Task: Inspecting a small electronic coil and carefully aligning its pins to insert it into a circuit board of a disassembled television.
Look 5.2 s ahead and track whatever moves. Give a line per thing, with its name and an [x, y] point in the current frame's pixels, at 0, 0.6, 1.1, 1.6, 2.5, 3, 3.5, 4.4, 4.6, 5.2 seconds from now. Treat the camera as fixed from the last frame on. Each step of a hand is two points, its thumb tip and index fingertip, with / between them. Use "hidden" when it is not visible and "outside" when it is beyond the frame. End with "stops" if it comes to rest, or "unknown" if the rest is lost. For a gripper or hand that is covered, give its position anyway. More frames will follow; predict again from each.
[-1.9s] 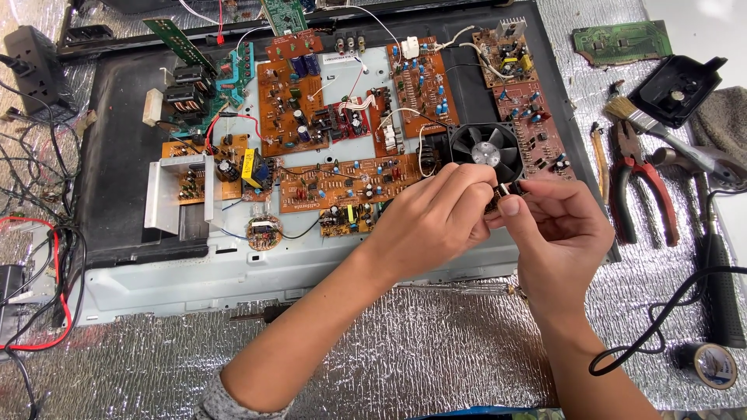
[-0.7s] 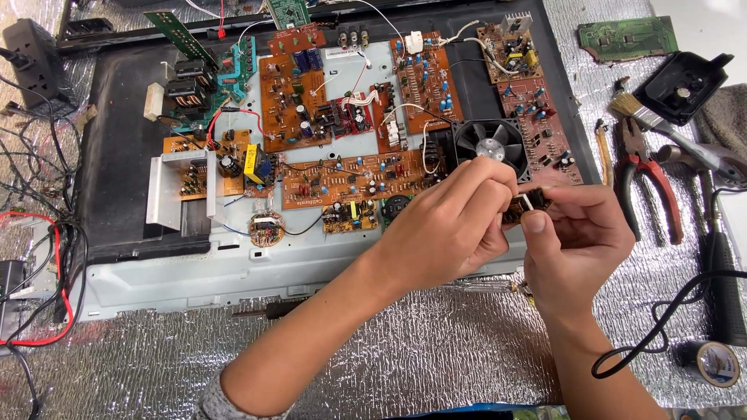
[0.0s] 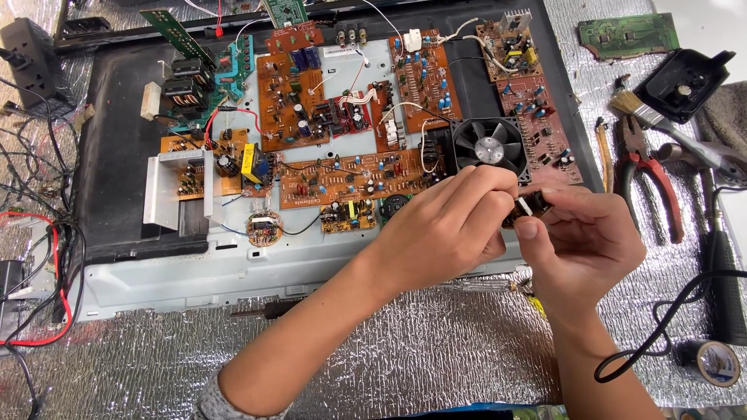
small round circuit board with coil: [525, 208] [545, 207] [541, 209] [536, 217] [542, 220] [554, 214] [539, 209] [531, 219] stops
left hand: [491, 215]/[502, 200] [512, 229]/[527, 210] [509, 225]/[519, 227] [509, 226]/[513, 234] [511, 229]/[510, 229] [516, 224]/[514, 222] [507, 223]/[505, 217] [505, 230]/[503, 229] [502, 233]/[502, 226] [499, 234]/[507, 230]
right hand: [527, 220]/[559, 204] [566, 208]/[571, 195] [567, 208]/[562, 193] [562, 214]/[554, 198] [565, 228]/[566, 204] [575, 225]/[582, 204] [547, 218]/[566, 200] [543, 224]/[544, 203] stops

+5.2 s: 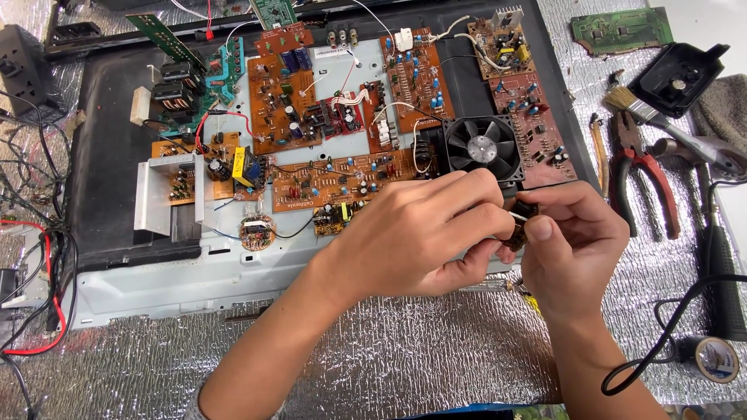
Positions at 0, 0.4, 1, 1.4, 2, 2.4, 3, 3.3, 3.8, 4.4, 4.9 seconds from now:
small round circuit board with coil: [519, 220] [515, 218] [514, 207] [493, 218] [506, 214] [507, 211] [515, 213] [523, 212] [535, 214] [537, 217] [527, 209]
left hand: [490, 233]/[498, 229] [487, 223]/[483, 224] [488, 221]/[481, 216] [476, 230]/[465, 213] [491, 228]/[477, 212] [493, 227]/[479, 210] [476, 216]/[481, 210] [495, 223]/[497, 219] [496, 227]/[491, 226] [496, 235]/[489, 227] [488, 217]/[486, 212]
right hand: [537, 219]/[534, 202] [529, 217]/[526, 201] [528, 206]/[534, 193] [501, 208]/[506, 198] [524, 199]/[518, 189] [526, 196]/[521, 189] [534, 208]/[540, 191] [540, 207]/[544, 192] [557, 220]/[568, 204] [558, 225]/[575, 207] [537, 210]/[553, 197]

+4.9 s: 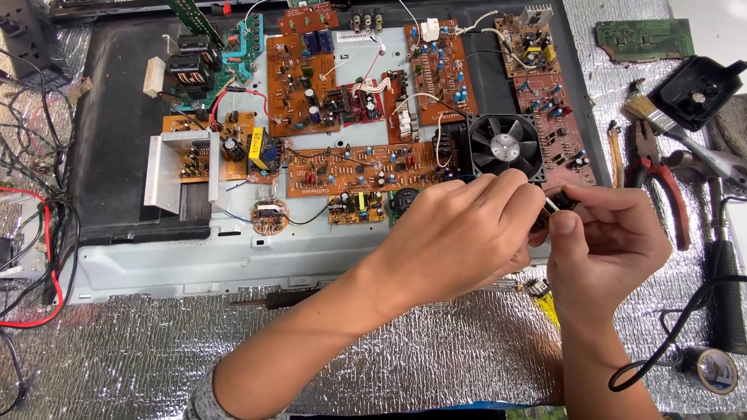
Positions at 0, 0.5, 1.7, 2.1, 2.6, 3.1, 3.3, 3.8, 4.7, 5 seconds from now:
small round circuit board with coil: [552, 209] [548, 215] [544, 214] [559, 193] [553, 180] [561, 184] [562, 187] [553, 191] [542, 222] [542, 232]
left hand: [512, 214]/[514, 209] [517, 216]/[514, 212] [487, 191]/[485, 189] [507, 207]/[502, 202] [515, 239]/[488, 240] [69, 37]/outside [302, 153]/[247, 56] [521, 223]/[534, 197] [518, 252]/[533, 229] [513, 260]/[520, 252]
right hand: [561, 211]/[576, 199] [565, 219]/[570, 203] [567, 211]/[568, 197] [573, 196]/[587, 182] [568, 184]/[581, 174] [582, 185]/[588, 173] [581, 187]/[589, 174] [554, 204]/[571, 162] [552, 249]/[556, 191] [550, 263]/[571, 205]

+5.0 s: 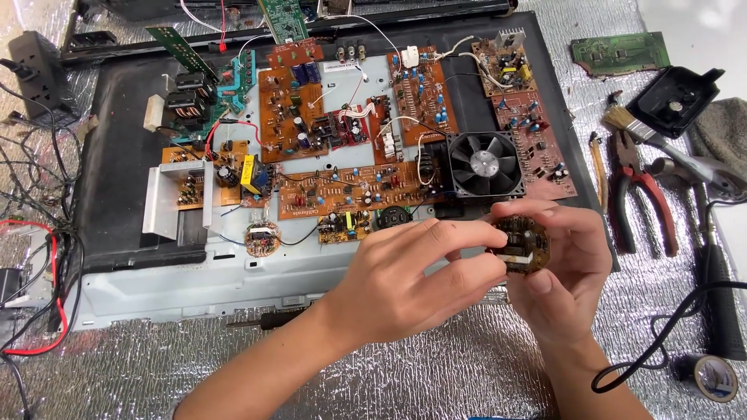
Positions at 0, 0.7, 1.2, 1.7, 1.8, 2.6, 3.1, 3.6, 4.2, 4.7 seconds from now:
small round circuit board with coil: [518, 245] [517, 248] [514, 243] [481, 230] [481, 230] [481, 228] [483, 229] [484, 223] [484, 222] [507, 221]
left hand: [492, 273]/[495, 265] [495, 265]/[498, 251] [482, 261]/[492, 251] [463, 244]/[468, 241] [462, 245]/[467, 242] [459, 244]/[465, 237] [462, 249]/[468, 243] [461, 240]/[463, 236] [465, 232]/[465, 230] [450, 227]/[459, 225]
right hand: [530, 275]/[547, 219] [522, 273]/[537, 224] [509, 267]/[537, 223] [486, 254]/[501, 207] [485, 255]/[500, 208] [485, 250]/[496, 209] [492, 250]/[501, 210] [484, 250]/[505, 208] [485, 247]/[511, 206] [514, 240]/[530, 197]

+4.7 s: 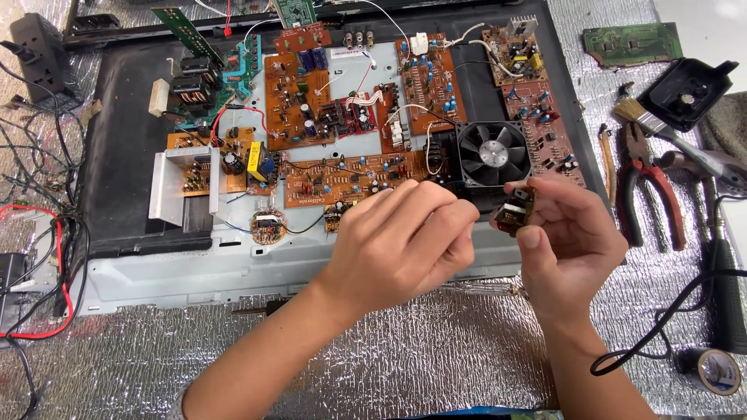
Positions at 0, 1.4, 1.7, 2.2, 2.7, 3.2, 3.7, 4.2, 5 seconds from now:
small round circuit board with coil: [515, 210] [526, 234] [528, 233] [523, 236] [494, 234] [512, 229] [521, 234] [514, 260] [516, 260]
left hand: [458, 214]/[468, 211] [510, 265]/[513, 255] [500, 255]/[500, 250] [496, 260]/[505, 245] [475, 254]/[478, 246] [493, 248]/[494, 242] [502, 258]/[497, 250] [495, 290]/[500, 279] [492, 305]/[548, 300]
right hand: [522, 229]/[539, 186] [520, 272]/[555, 211] [505, 258]/[574, 224] [500, 255]/[569, 236] [475, 263]/[517, 219] [487, 261]/[537, 212] [495, 257]/[547, 219] [490, 289]/[528, 231] [487, 297]/[549, 261]

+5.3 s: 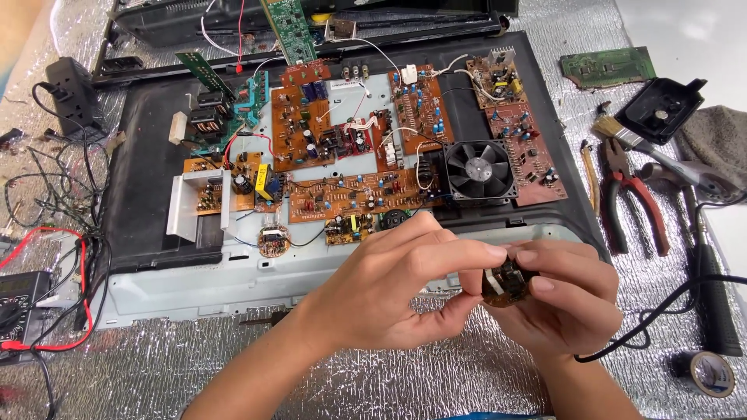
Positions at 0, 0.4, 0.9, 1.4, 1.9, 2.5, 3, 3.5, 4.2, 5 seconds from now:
small round circuit board with coil: [505, 281] [510, 283] [511, 284] [511, 283] [511, 280] [494, 258] [465, 252] [461, 252] [461, 250] [470, 240]
left hand: [471, 297]/[492, 252] [477, 297]/[489, 252] [477, 298]/[494, 259] [480, 295]/[489, 252] [479, 291]/[483, 256] [468, 276]/[476, 266] [443, 264]/[445, 264] [434, 263]/[436, 261] [441, 252]/[434, 256] [454, 250]/[445, 245]
right hand: [481, 284]/[546, 284] [489, 293]/[553, 288] [489, 294]/[553, 290] [489, 291]/[554, 289] [492, 288]/[556, 285] [478, 281]/[526, 241] [461, 287]/[476, 230] [464, 288]/[469, 229] [463, 283]/[469, 226] [466, 270]/[483, 220]

